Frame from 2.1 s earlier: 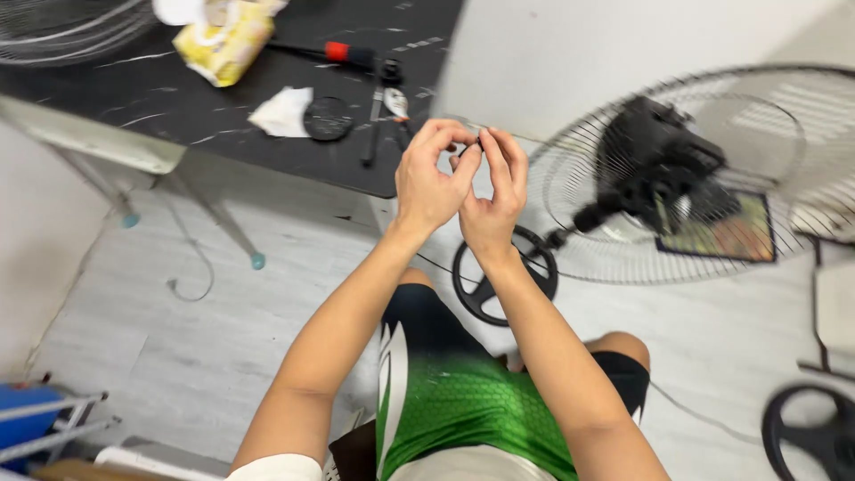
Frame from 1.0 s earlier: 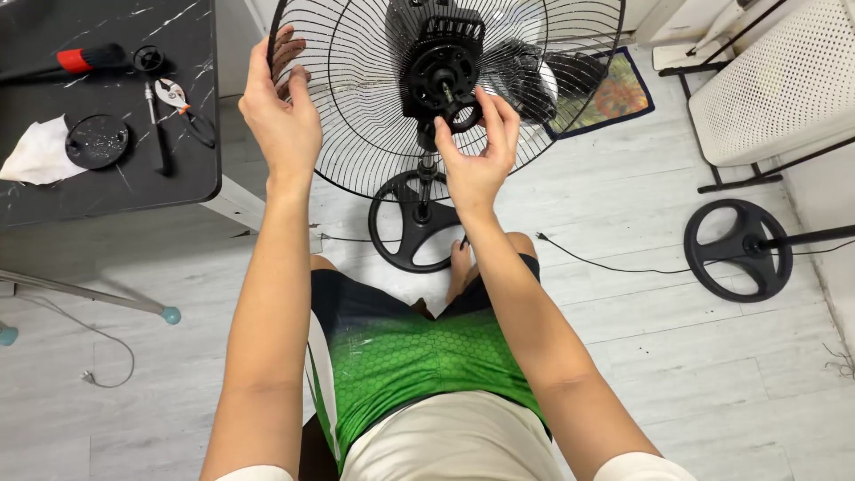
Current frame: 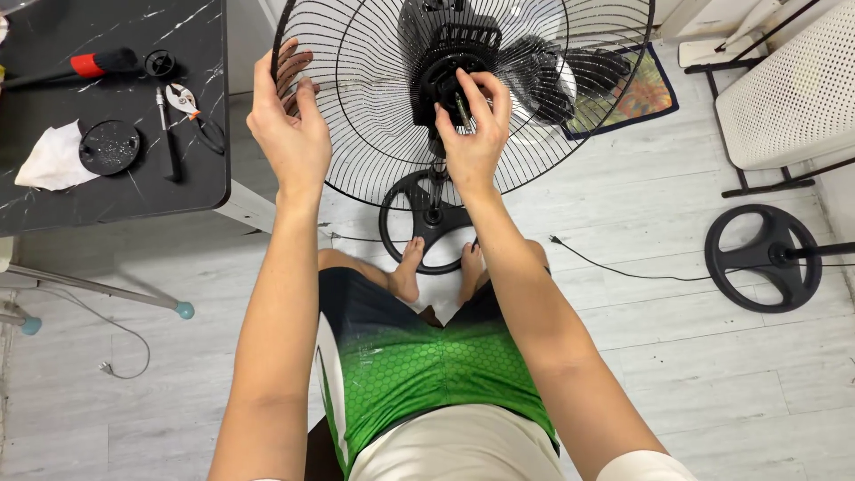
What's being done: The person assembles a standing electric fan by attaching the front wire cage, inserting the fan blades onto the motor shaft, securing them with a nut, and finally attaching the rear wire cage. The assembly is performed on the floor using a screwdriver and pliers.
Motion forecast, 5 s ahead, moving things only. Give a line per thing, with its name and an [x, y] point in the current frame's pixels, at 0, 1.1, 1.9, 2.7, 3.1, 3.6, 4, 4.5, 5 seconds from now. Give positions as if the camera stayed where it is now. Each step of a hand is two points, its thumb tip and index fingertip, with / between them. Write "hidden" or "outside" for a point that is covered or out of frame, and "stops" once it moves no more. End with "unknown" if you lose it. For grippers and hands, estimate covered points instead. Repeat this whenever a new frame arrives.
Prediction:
left hand: [298, 77]/[289, 40] [298, 77]/[286, 40] [309, 94]/[254, 54] [443, 111]/[436, 82] [432, 114]/[453, 122] [441, 107]/[443, 83] [427, 115]/[440, 113] [435, 93]/[444, 96] [446, 84]/[449, 86]
right hand: [438, 108]/[457, 71] [445, 122]/[480, 95] [438, 114]/[476, 98] [442, 98]/[473, 106] [468, 75]/[472, 115] [480, 98]/[449, 114] [458, 75]/[482, 121] [479, 74]/[460, 115] [488, 81]/[453, 108]

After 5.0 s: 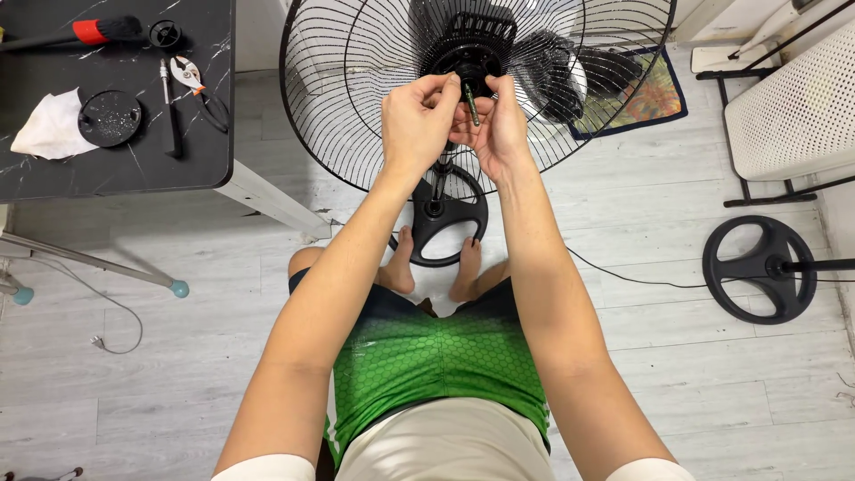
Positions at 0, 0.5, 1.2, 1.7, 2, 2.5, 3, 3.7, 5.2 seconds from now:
left hand: [455, 77]/[458, 79] [455, 74]/[458, 80] [457, 72]/[460, 79] [462, 72]/[466, 76] [463, 73]/[465, 72] [453, 108]/[447, 74] [396, 125]/[388, 115] [203, 141]/[173, 126] [72, 127]/[84, 127]
right hand: [497, 76]/[460, 102] [493, 81]/[449, 103] [490, 85]/[445, 102] [491, 88]/[448, 101] [489, 87]/[449, 97] [468, 107]/[437, 102] [418, 120]/[415, 116] [227, 136]/[207, 94] [42, 90]/[48, 105]

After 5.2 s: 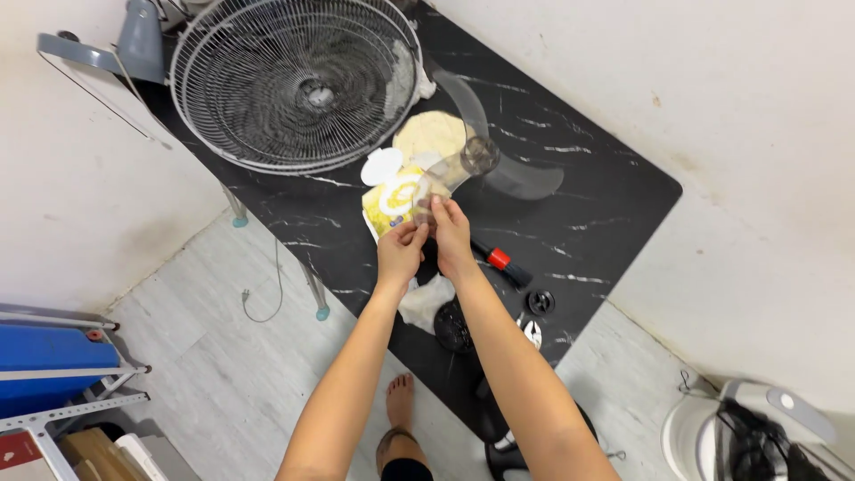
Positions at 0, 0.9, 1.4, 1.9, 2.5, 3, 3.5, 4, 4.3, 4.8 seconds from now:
translucent grey fan blade: [478, 155] [527, 383] outside outside outside outside outside outside outside outside
left hand: [425, 227]/[428, 226] [522, 396]/[533, 381] outside outside outside outside outside outside outside outside
right hand: [437, 198]/[426, 200] [531, 470]/[521, 430] outside outside outside outside outside outside outside outside

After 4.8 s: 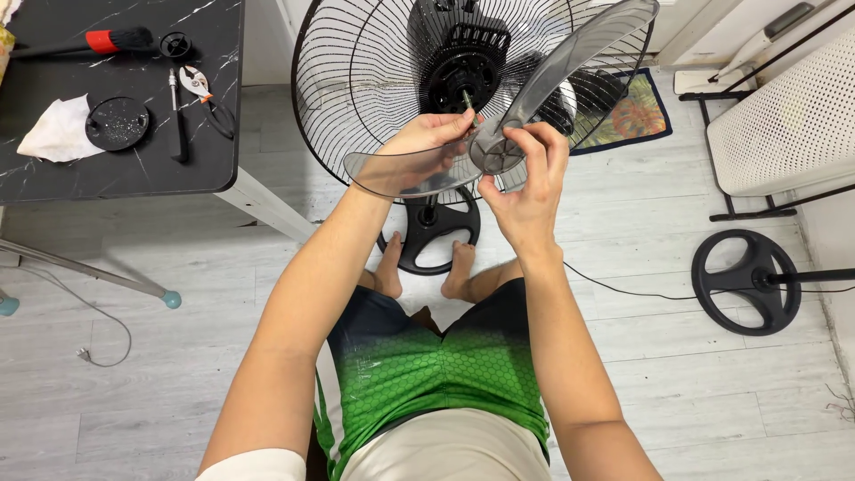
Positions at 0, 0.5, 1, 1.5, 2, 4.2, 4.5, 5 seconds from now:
translucent grey fan blade: [496, 147] [477, 126] [473, 125] [466, 122] [470, 122] [474, 125] [471, 126] [487, 143]
left hand: [471, 110]/[476, 136] [463, 111]/[482, 107] [457, 109]/[480, 101] [451, 114]/[473, 112] [325, 115]/[374, 117] unknown
right hand: [490, 174]/[509, 131] [475, 156]/[489, 105] [469, 154]/[482, 106] [470, 153]/[472, 109] [470, 148]/[479, 102] [469, 156]/[485, 104] [461, 152]/[484, 100] [472, 168]/[501, 121]

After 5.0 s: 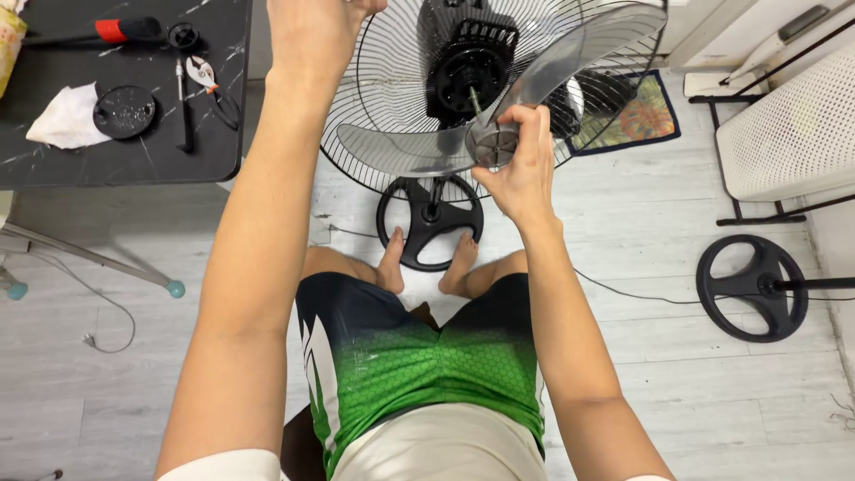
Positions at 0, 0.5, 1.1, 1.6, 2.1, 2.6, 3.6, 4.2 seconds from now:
translucent grey fan blade: [492, 140] [496, 144] [499, 142] [493, 131] [482, 122] [479, 109] [450, 102] [478, 106]
right hand: [475, 165]/[507, 117] [481, 169]/[513, 119] [481, 168]/[515, 118] [475, 160]/[504, 106] [476, 151]/[481, 99] [473, 132]/[477, 84] [417, 138]/[420, 90] [286, 147]/[252, 104]

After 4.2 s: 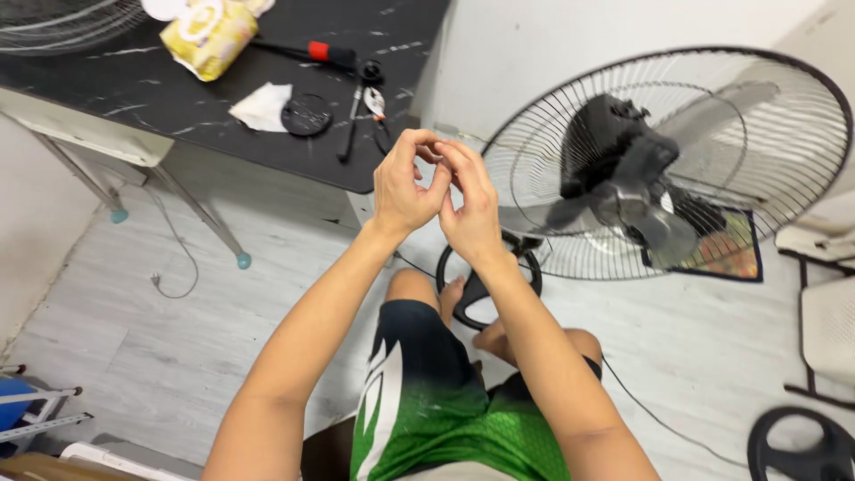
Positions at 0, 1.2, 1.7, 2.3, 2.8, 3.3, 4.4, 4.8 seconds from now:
small black blade cap nut: [370, 72] [375, 90] [376, 75] [447, 109] [645, 219] [624, 220] [637, 223] [633, 218]
left hand: [445, 160]/[434, 139] [378, 107]/[376, 99] [371, 70]/[370, 71] [465, 101]/[454, 93] [616, 212]/[614, 195] [550, 242]/[545, 240] [586, 290]/[590, 275] [580, 292]/[581, 274]
right hand: [444, 183]/[440, 144] [382, 113]/[383, 97] [390, 79]/[387, 78] [482, 136]/[481, 123] [615, 228]/[649, 205] [605, 232]/[630, 213] [607, 257]/[612, 244] [584, 239]/[606, 222]

